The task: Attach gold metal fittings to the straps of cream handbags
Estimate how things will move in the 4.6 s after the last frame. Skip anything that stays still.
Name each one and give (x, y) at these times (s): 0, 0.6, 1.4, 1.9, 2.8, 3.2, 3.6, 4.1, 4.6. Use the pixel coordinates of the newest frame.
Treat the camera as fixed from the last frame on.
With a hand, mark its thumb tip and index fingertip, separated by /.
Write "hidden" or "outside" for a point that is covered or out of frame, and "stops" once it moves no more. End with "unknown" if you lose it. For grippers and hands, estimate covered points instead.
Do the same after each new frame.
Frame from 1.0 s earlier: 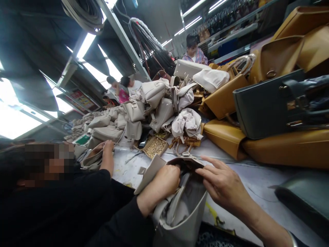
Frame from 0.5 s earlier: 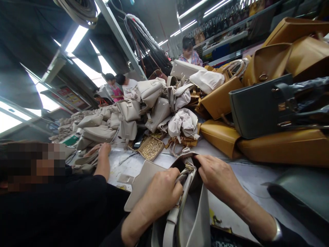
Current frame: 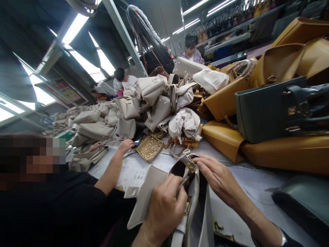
cream handbag with strap: (182, 209) (183, 206) (180, 201) (177, 195) (173, 193) (168, 190) (170, 182) (170, 189) (171, 198)
small gold metal fitting: hidden hidden hidden hidden hidden hidden hidden (149, 135) (158, 155)
left hand: (179, 186)/(185, 189) (182, 182)/(177, 159) (183, 172)/(188, 166) (177, 170)/(184, 168) (169, 172)/(173, 168) (170, 171)/(171, 171) (175, 171)/(175, 171) unknown
right hand: (198, 164)/(191, 162) (193, 169)/(188, 168) (188, 172)/(185, 171) unknown

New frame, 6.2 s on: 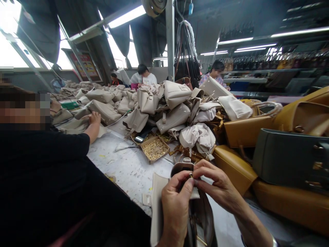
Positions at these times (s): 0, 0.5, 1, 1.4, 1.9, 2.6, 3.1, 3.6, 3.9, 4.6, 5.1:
cream handbag with strap: (189, 211) (188, 210) (190, 213) (189, 218) (184, 218) (186, 218) (186, 219) (187, 220) (187, 220) (188, 223) (191, 222)
left hand: (192, 179)/(192, 174) (192, 180)/(190, 178) (189, 181)/(188, 178) (184, 192)/(180, 185) (168, 178)/(163, 171) (184, 166)/(182, 168) (191, 168)/(194, 160) (192, 166)/(191, 162) (191, 166)/(192, 164) (196, 166)/(194, 166) (198, 169)/(197, 168)
right hand: (194, 180)/(193, 184) (194, 179)/(198, 184) (192, 181)/(191, 179) (187, 191)/(183, 199) (194, 183)/(192, 187) (197, 181)/(195, 187) (196, 182)/(195, 186) (197, 182)/(196, 187) (197, 181)/(196, 189) (196, 180)/(192, 183) (202, 178)/(198, 178)

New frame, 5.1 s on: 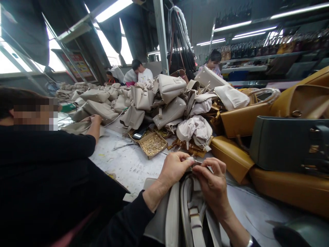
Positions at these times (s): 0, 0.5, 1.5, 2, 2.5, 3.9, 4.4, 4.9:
left hand: (193, 161)/(193, 161) (194, 160)/(194, 160) (195, 159)/(194, 159) (195, 159)/(194, 159) (194, 159)/(194, 159) (193, 158)/(194, 158) (195, 164)/(198, 155) (189, 162)/(192, 157)
right hand: (197, 169)/(194, 170) (198, 167)/(194, 167) (198, 166)/(196, 166) (197, 165)/(196, 165) (196, 165)/(195, 165) (195, 163)/(197, 161) (198, 160)/(198, 158) (196, 161)/(194, 159)

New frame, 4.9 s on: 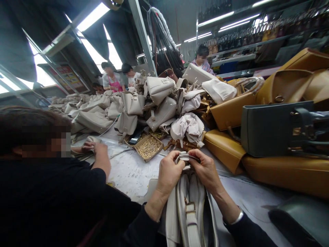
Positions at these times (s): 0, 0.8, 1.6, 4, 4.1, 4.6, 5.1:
cream handbag with strap: (188, 209) (184, 191) (184, 198) (157, 176) (159, 183) (172, 214) (171, 218)
small gold metal screw: hidden hidden hidden (150, 147) (151, 147) (158, 172) (149, 179)
left hand: (182, 161)/(185, 155) (180, 162)/(183, 157) (178, 167)/(182, 163) (152, 174)/(154, 171) (148, 175)/(151, 170) (144, 181)/(149, 181) (143, 174)/(147, 168)
right hand: (189, 158)/(186, 157) (186, 161)/(185, 161) (184, 165)/(185, 164) (149, 146)/(150, 147) (151, 148)/(152, 148) (158, 171)/(158, 174) (152, 178)/(149, 185)

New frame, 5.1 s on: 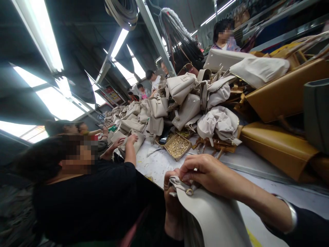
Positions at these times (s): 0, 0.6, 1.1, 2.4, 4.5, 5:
cream handbag with strap: (208, 218) (209, 215) (209, 215) (210, 218) hidden (188, 176)
left hand: (175, 171)/(178, 165) (180, 180)/(178, 180) (177, 173)/(178, 175) (185, 185)/(177, 179) (153, 135)/(157, 136) (180, 168)/(181, 163)

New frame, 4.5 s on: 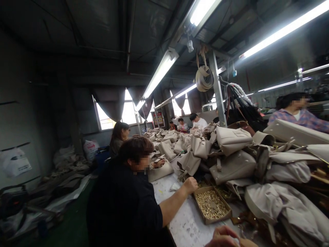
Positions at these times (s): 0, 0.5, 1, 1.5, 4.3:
left hand: (195, 171)/(201, 174) (227, 229)/(228, 224) outside outside outside

